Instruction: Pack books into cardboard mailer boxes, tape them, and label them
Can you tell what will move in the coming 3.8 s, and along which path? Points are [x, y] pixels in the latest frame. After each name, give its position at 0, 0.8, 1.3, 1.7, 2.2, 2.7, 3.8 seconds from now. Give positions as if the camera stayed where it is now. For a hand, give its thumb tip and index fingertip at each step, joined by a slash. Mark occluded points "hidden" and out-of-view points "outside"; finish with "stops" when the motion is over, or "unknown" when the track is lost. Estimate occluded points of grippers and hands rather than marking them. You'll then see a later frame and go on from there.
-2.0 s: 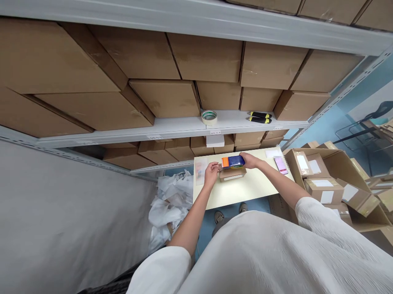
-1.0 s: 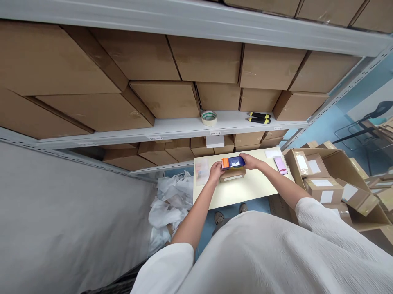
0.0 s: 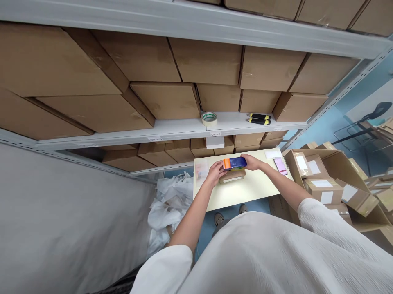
left hand: [225, 160]/[223, 162] [226, 176]/[226, 172] [226, 174]/[227, 172] [223, 176]/[227, 173] [223, 175]/[226, 170] [227, 174]/[227, 166] [224, 177]/[227, 174]

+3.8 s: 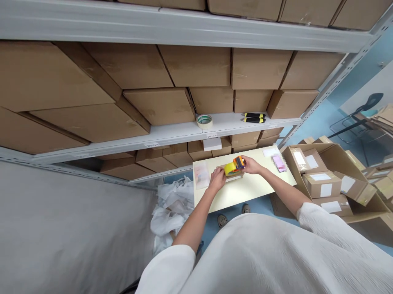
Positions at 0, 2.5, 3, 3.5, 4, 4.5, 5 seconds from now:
left hand: [223, 177]/[227, 174] [233, 166]/[229, 162] unknown
right hand: [240, 171]/[237, 162] [240, 172]/[236, 164] [239, 171]/[236, 163] [238, 171]/[235, 164] [235, 173]/[233, 164] stops

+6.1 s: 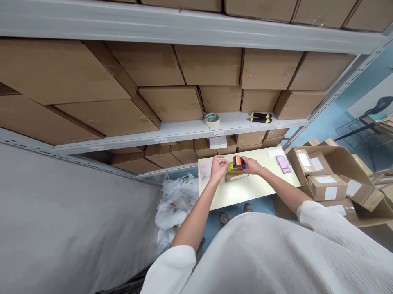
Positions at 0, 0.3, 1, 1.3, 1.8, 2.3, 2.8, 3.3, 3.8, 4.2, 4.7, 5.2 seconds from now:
blue and orange tape dispenser: [237, 164] [238, 164] [238, 164] [239, 163] [242, 167] [245, 174] [262, 175] [265, 168] stops
left hand: [229, 162]/[222, 158] [230, 164]/[229, 155] [233, 161]/[230, 156] [231, 158]/[227, 153] [232, 162]/[227, 158] [240, 171]/[234, 165] [260, 172]/[255, 167] [264, 166]/[260, 162] [265, 167]/[260, 163] [264, 170]/[261, 164] [263, 170]/[263, 164] [263, 167]/[261, 161]
right hand: [239, 171]/[240, 163] [239, 172]/[240, 163] [239, 171]/[241, 163] [240, 170]/[242, 161] [244, 174]/[243, 165] [247, 182]/[246, 173] [262, 181]/[262, 172] [265, 174]/[265, 168] [264, 175]/[264, 165] stops

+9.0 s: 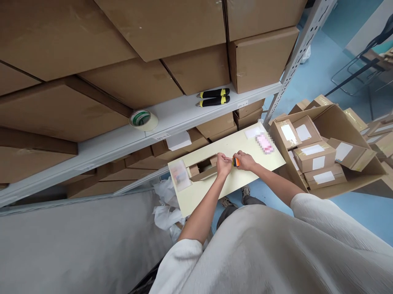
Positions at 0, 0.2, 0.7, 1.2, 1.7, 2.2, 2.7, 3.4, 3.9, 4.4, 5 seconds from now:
blue and orange tape dispenser: [237, 162] [237, 161] [236, 161] [235, 161] [234, 157] [214, 156] [202, 159] [196, 167] [193, 168] stops
left hand: [230, 161]/[224, 157] [229, 162]/[224, 159] [226, 163]/[222, 159] [224, 163]/[221, 158] [214, 164]/[206, 157] [200, 166]/[192, 160] [198, 171]/[193, 167] [185, 175]/[177, 169] [186, 173]/[179, 168] [191, 173]/[185, 170] [193, 178]/[189, 165]
right hand: [238, 166]/[234, 159] [238, 166]/[235, 158] [239, 165]/[234, 157] [240, 165]/[237, 159] [240, 161]/[235, 154] [217, 160]/[216, 152] [209, 165]/[206, 156] [202, 170]/[202, 162] [196, 172]/[199, 162] stops

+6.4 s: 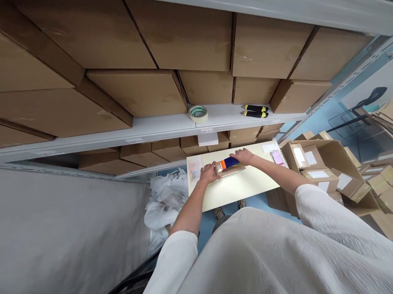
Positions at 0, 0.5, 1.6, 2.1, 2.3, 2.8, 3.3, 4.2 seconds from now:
blue and orange tape dispenser: [230, 163] [238, 161] [254, 160] [253, 161] [251, 162] [248, 160] [259, 163] [261, 160]
left hand: [223, 172]/[215, 164] [222, 178]/[218, 163] [221, 177]/[217, 163] [222, 177]/[218, 163] [225, 178]/[224, 160] [228, 176]/[228, 161] [228, 177]/[228, 161] [229, 180]/[229, 163]
right hand: [240, 163]/[232, 158] [249, 160]/[240, 156] [267, 159]/[258, 155] [263, 163]/[255, 157] [260, 164]/[252, 157] [255, 161]/[249, 156] [258, 160]/[259, 161] [260, 167]/[260, 161]

